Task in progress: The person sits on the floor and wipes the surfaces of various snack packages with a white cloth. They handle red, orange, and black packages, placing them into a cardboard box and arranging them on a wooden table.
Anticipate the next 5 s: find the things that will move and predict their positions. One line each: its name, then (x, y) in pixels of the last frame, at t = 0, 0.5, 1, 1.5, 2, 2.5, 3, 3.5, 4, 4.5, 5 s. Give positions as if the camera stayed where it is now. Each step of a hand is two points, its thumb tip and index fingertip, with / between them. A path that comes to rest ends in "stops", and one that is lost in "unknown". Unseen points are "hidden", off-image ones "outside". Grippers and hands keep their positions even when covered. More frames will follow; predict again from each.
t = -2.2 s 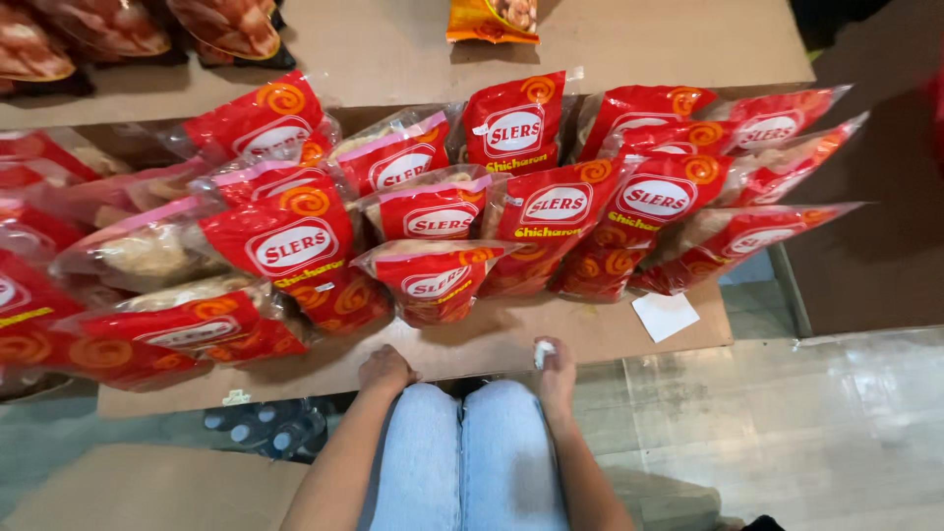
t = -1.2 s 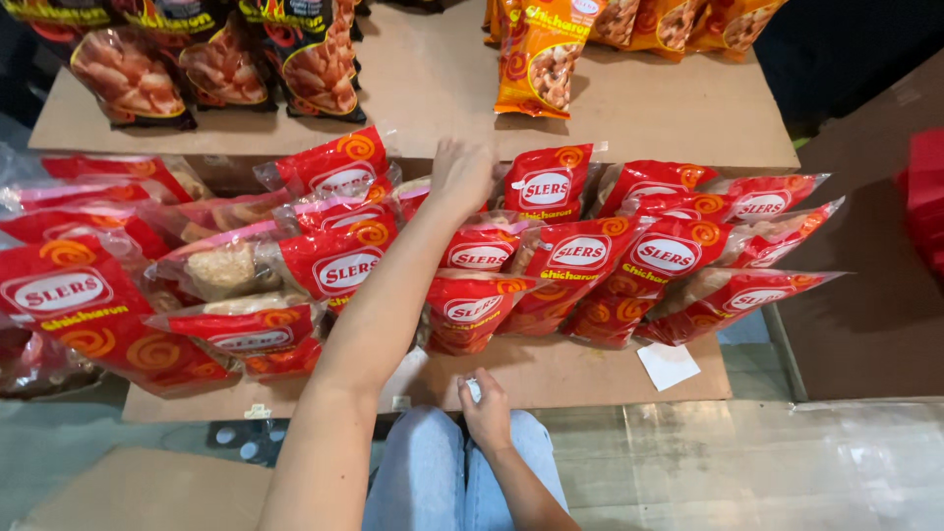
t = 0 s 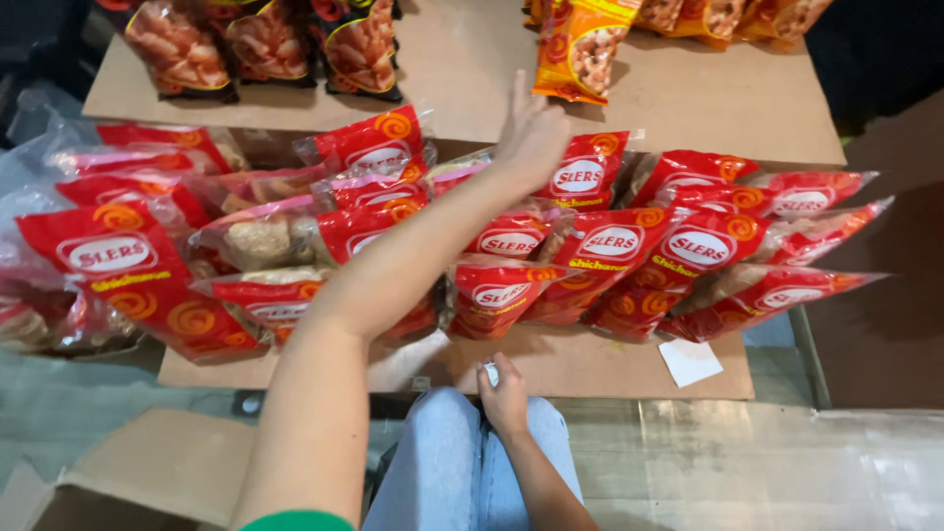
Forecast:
crumpled white cloth: (491, 373) (488, 371) (486, 371) (570, 373) (653, 375) (638, 354) (620, 328) (653, 67) (616, 50) (605, 76) (651, 66)
orange chicharon packet: (581, 49) (581, 49) (581, 49) (581, 49) (581, 49) (581, 49) (581, 49) (606, 25) (602, 22) (600, 18) (592, 23)
left hand: (563, 143)/(566, 152) (556, 135)/(557, 147) (635, 186)/(598, 178) (669, 223)/(655, 206) (702, 286)/(713, 258) (605, 360)/(611, 351) (587, 171)/(575, 106) (614, 61)/outside (594, 61)/outside (594, 66)/outside (585, 44)/(502, 11)
right hand: (482, 372)/(485, 377) (481, 371)/(482, 371) (479, 370)/(480, 368) (476, 366)/(480, 362) (656, 361)/(665, 354) (697, 372)/(699, 352) (619, 337)/(643, 312) (646, 79)/(670, 19) (614, 71)/outside (595, 74)/(629, 9) (634, 69)/(642, 54)

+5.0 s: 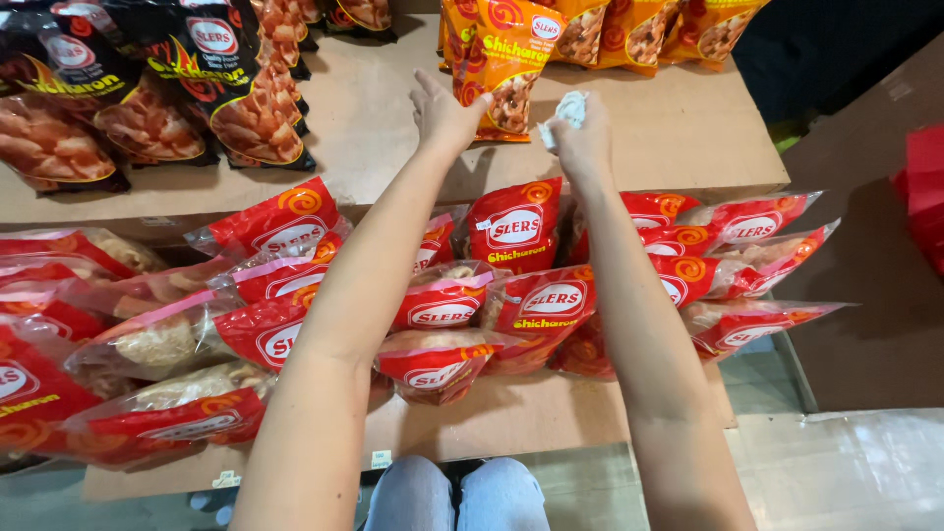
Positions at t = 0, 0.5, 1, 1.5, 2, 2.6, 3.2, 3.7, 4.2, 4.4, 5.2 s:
crumpled white cloth: (565, 115) (608, 150) (644, 130) (617, 4) (610, 71) (610, 98) stops
orange chicharon packet: (636, 32) (636, 32) (636, 32) (636, 32) outside (590, 1) (623, 58) (594, 8) (645, 19) (656, 15) (624, 25)
left hand: (499, 93)/(409, 66) (533, 154)/(507, 79) (530, 150)/(564, 51) (511, 132)/(528, 63) (522, 122)/(528, 64) (520, 114)/(514, 50) (509, 113)/(517, 54) (502, 114)/(502, 50) (502, 112)/(505, 59) (515, 108)/(521, 66) (508, 113)/(528, 83)
right hand: (552, 115)/(558, 99) (600, 133)/(593, 150) (623, 106)/(636, 73) (614, 6)/outside outside outside (691, 53)/(697, 48) outside outside (637, 23)/outside outside

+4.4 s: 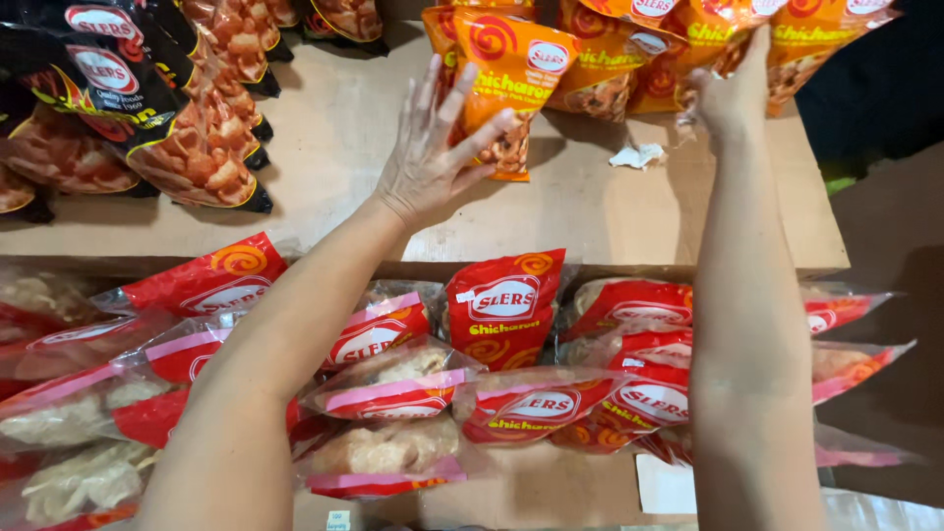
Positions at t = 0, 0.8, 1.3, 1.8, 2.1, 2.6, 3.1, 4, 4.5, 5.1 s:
crumpled white cloth: (637, 155) (637, 155) (637, 155) (622, 193) (663, 230) outside outside hidden hidden hidden
orange chicharon packet: (506, 93) (512, 95) (508, 94) (504, 91) (484, 115) stops
orange chicharon packet: (705, 52) (664, 51) (664, 51) (664, 51) (664, 51) (664, 51) (664, 51) (664, 51) (664, 51) hidden
orange chicharon packet: (816, 47) (753, 53) (761, 46) (779, 42) (779, 42) (779, 42) (779, 42) (779, 42) (779, 42) hidden
left hand: (509, 163)/(518, 118) (502, 165)/(527, 135) (508, 169)/(529, 135) (524, 176)/(555, 145) (589, 205)/(578, 85) outside outside outside outside (6, 491)/outside
right hand: (679, 59)/outside (794, 23)/outside (769, 34)/(772, 18) (621, 169)/(618, 173) (687, 142)/(675, 152) (497, 520)/(506, 426) (356, 518)/outside outside/(310, 523) outside/(271, 524) (282, 505)/(283, 493)

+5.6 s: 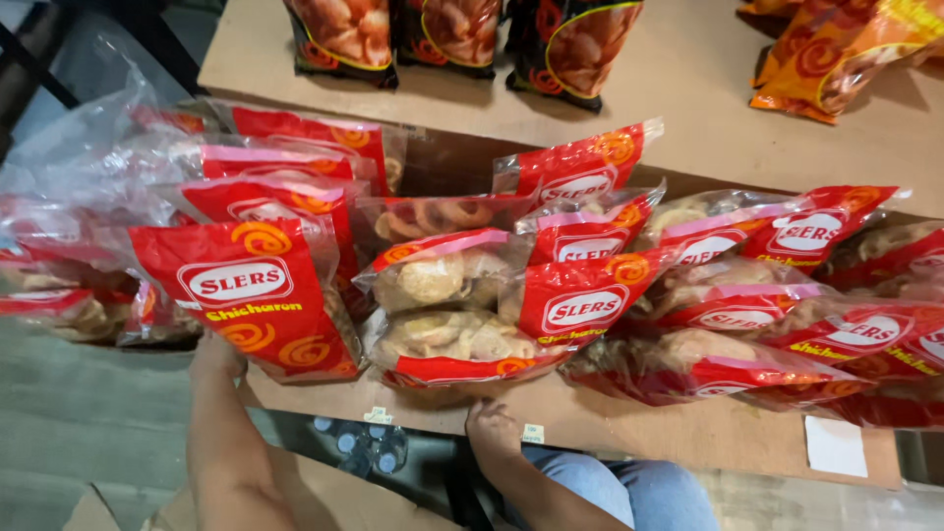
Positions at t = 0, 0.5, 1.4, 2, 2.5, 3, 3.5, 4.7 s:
clear plastic bag: (71, 162) (71, 162) (71, 162) (71, 162) (71, 162) (32, 309) (67, 304) (389, 427)
small cardboard box of red packets: (89, 283) (106, 309) (104, 383) stops
left hand: (247, 362)/(221, 323) (253, 357)/(244, 353) (214, 386)/(200, 381) (200, 376)/(184, 359) (101, 360)/outside (148, 355)/(53, 313) (166, 356)/(67, 327) outside
right hand: (489, 412)/(484, 413) (492, 418)/(487, 417) (489, 416)/(487, 415) (488, 414)/(487, 415) (493, 415)/(489, 415) (496, 419)/(492, 417) (498, 419)/(491, 420) outside/(384, 495)

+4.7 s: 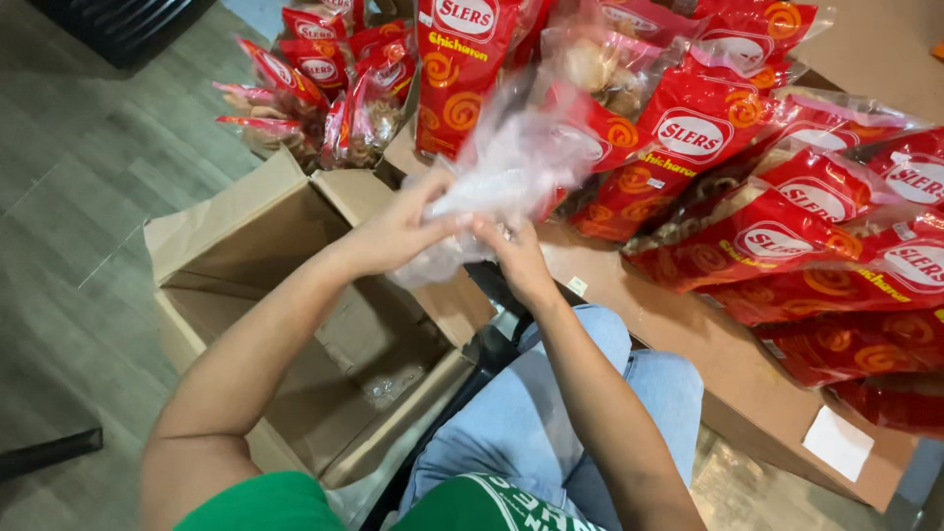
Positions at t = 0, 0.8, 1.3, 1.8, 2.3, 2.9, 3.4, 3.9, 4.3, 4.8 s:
clear plastic bag: (494, 184) (348, 366) (328, 313) stops
bunch of red and clear chicharon packets: (358, 121) (358, 121) (358, 121) (361, 120) (353, 109) (300, 28) (504, 188) (784, 391) (713, 375) (677, 387)
red Slers chicharon packet: hidden hidden hidden hidden hidden hidden hidden hidden (725, 333) (708, 354)
left hand: (480, 236)/(478, 190) (347, 397)/(342, 372) (353, 128)/(336, 126) (346, 140)/(326, 144) (334, 117)/(330, 118) outside (535, 149)/(495, 134) (684, 433)/(701, 413) (586, 415)/(595, 330) (596, 413)/(569, 342)
right hand: (460, 230)/(474, 218) (437, 314)/(425, 310) (495, 249)/(502, 231) (502, 233)/(502, 233) (503, 236)/(505, 229) (490, 246)/(486, 233) (565, 256)/(526, 246) outside (888, 480)/(857, 467) outside/(903, 505)

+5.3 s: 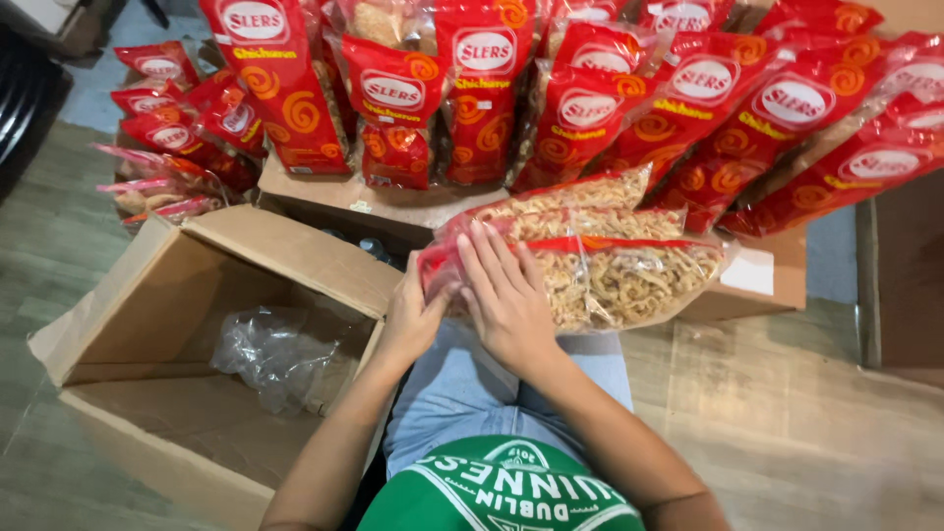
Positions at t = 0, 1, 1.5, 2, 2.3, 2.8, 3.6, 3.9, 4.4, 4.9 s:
crumpled white cloth: hidden hidden hidden hidden hidden hidden (824, 262) (801, 261) (416, 187) hidden
bunch of red and clear chicharon packets: (575, 268) (543, 276) (546, 269) (554, 268) (547, 275) (543, 292) (511, 335) stops
red Slers chicharon packet: (549, 199) (554, 199) (554, 199) (554, 199) (557, 201) (547, 214) (594, 248) (577, 260) (578, 252) (580, 252)
left hand: (461, 290)/(438, 261) (449, 292)/(417, 198) (565, 269)/(549, 211) (574, 275)/(552, 218) (575, 282)/(554, 222) (576, 302)/(556, 245) (445, 294)/(449, 259) (444, 279)/(450, 275) (429, 280)/(437, 252) (446, 277)/(453, 250)
right hand: (465, 295)/(462, 248) (656, 278)/(662, 290) (578, 267)/(569, 213) (602, 224)/(610, 168) (649, 224)/(657, 198) (603, 190)/(611, 183) (794, 252)/(796, 253) (777, 269)/(766, 269) (431, 238)/(420, 218) (475, 250)/(468, 209)

